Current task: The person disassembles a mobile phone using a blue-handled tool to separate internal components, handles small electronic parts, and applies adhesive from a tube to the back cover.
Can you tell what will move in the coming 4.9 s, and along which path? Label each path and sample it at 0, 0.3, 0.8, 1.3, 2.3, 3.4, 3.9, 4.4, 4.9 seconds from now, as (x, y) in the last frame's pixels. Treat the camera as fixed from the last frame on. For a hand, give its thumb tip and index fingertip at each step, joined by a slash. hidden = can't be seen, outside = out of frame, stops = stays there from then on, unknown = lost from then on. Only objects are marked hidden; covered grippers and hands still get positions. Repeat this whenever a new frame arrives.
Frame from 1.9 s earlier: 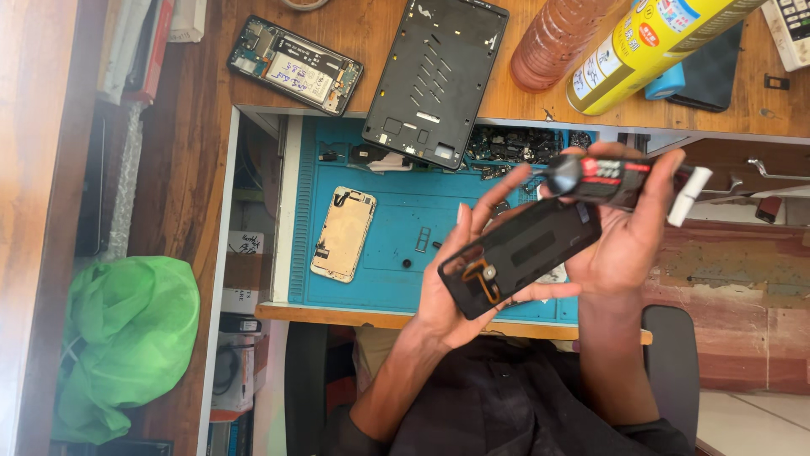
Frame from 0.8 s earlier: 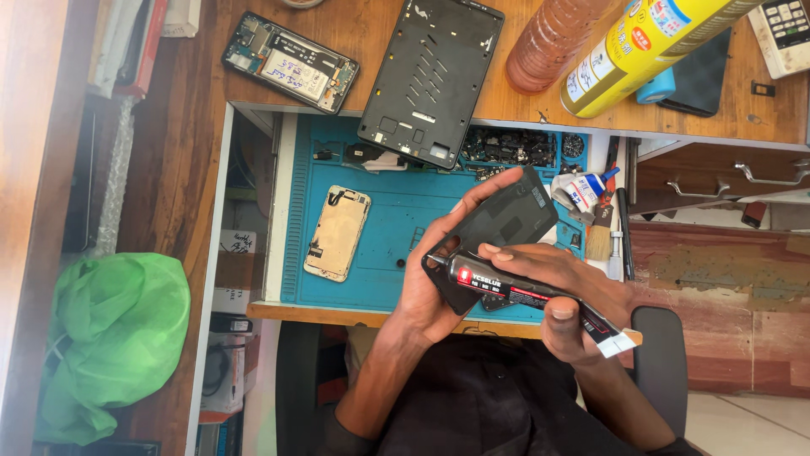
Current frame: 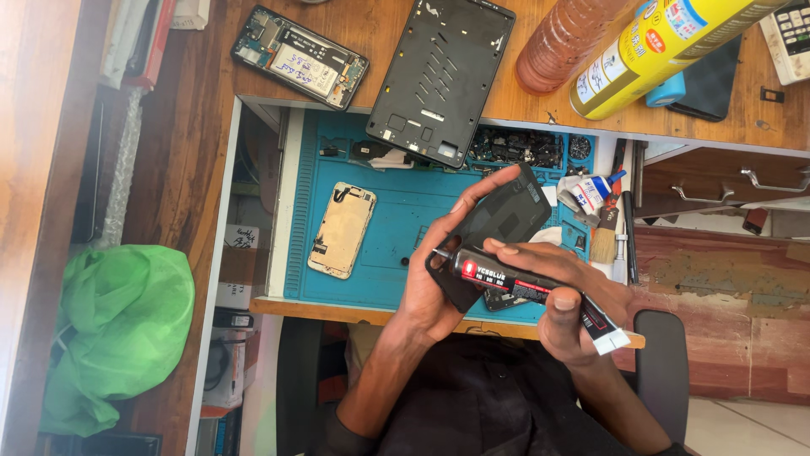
black and red adhesive tube: (532, 288) (539, 287) (532, 297) (534, 295) (544, 278) (546, 270) (560, 250) stops
left hand: (459, 200)/(509, 172) (456, 202)/(506, 171) (451, 202)/(496, 167) (449, 203)/(495, 167) (447, 202)/(495, 170) (440, 200)/(495, 170) (437, 201)/(494, 170) (434, 203)/(482, 162) (432, 202)/(480, 162)
right hand: (561, 301)/(512, 253) (573, 301)/(519, 257) (565, 307)/(513, 262) (567, 298)/(518, 259) (578, 287)/(527, 247) (581, 274)/(533, 239) (594, 254)/(542, 223) stops

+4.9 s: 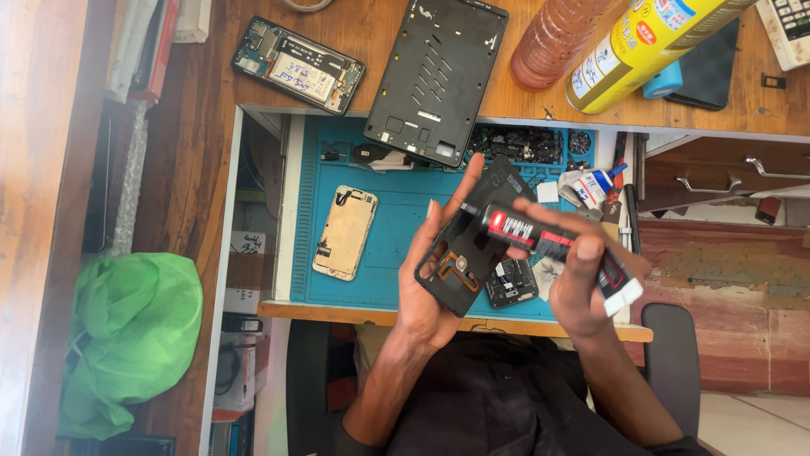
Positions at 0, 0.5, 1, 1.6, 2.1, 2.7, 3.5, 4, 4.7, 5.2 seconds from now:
black phone back cover: (475, 237) (476, 237) (476, 238) (475, 240) (474, 238) (475, 239) (478, 242) (480, 243) (477, 243) (455, 253)
black and red adhesive tube: (554, 243) (556, 246) (563, 234) (567, 229) (566, 221) (574, 214) (582, 207) (584, 208) (614, 193) (626, 192)
left hand: (428, 202)/(476, 162) (428, 204)/(476, 164) (427, 203)/(479, 163) (428, 203)/(480, 164) (425, 206)/(477, 164) (429, 208)/(477, 167) (435, 211)/(482, 169) (438, 212)/(484, 170) (438, 216)/(481, 168) (458, 258)/(425, 164)
right hand: (589, 249)/(543, 218) (589, 244)/(545, 213) (593, 241)/(548, 212) (597, 236)/(551, 208) (600, 225)/(554, 199) (602, 216)/(558, 195) (616, 206)/(568, 187) (619, 204)/(570, 184) (658, 186)/(608, 170) (679, 181)/(618, 165)

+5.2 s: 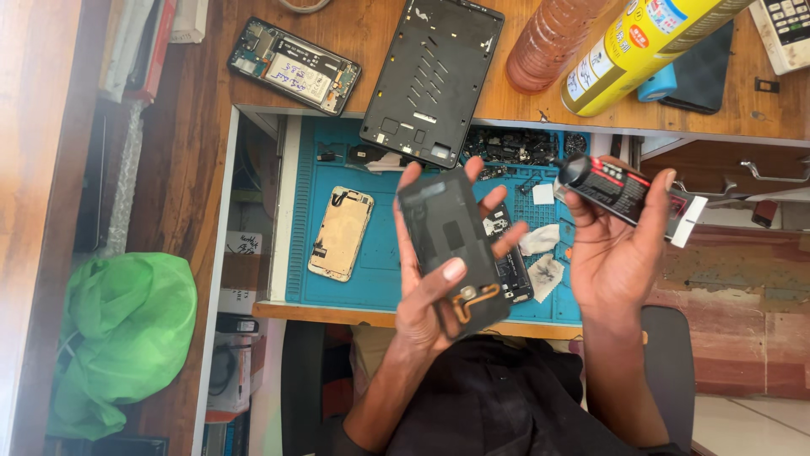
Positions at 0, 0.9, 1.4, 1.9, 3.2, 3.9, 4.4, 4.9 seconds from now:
black phone back cover: (453, 252) (469, 263) (466, 263) (467, 263) (463, 256) stops
black and red adhesive tube: (624, 193) (533, 259) (530, 258) (531, 257) (545, 258) (542, 260) (548, 243) (542, 259)
left hand: (456, 257)/(424, 164) (403, 230)/(460, 174) (403, 232)/(458, 175) (406, 233)/(458, 176) (416, 244)/(453, 174) stops
right hand: (677, 182)/(616, 165) (547, 259)/(515, 218) (543, 259)/(513, 216) (546, 263)/(511, 220) (569, 258)/(533, 224) (566, 260)/(528, 223) (570, 248)/(538, 214) (565, 255)/(532, 222)

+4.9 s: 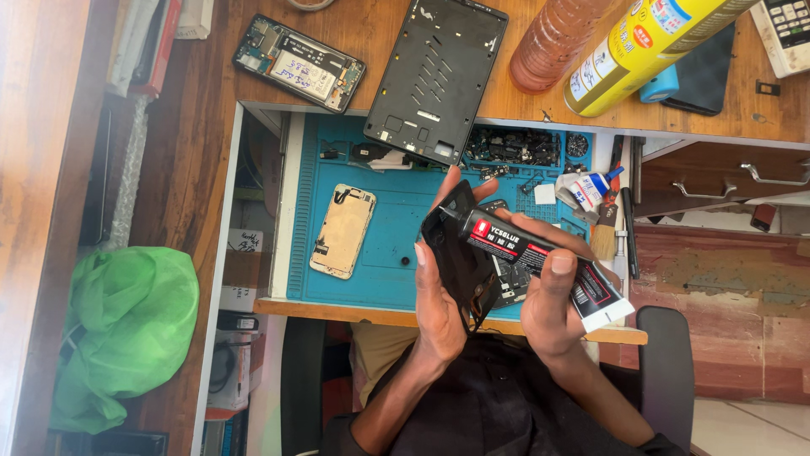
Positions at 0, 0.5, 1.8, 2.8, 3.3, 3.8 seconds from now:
black phone back cover: (461, 256) (460, 258) (458, 258) (462, 240) (502, 280) (481, 259)
black and red adhesive tube: (540, 258) (548, 235) (547, 235) (524, 211) (589, 187) (634, 183)
left hand: (410, 245)/(450, 174) (407, 244)/(448, 172) (403, 243)/(442, 171) (431, 290)/(374, 197) (434, 215)/(511, 196) (425, 207)/(507, 208)
right hand: (563, 254)/(530, 222) (571, 238)/(541, 206) (571, 232)/(540, 200) (566, 221)/(519, 195) (632, 179)/(593, 171) (691, 179)/(618, 164)

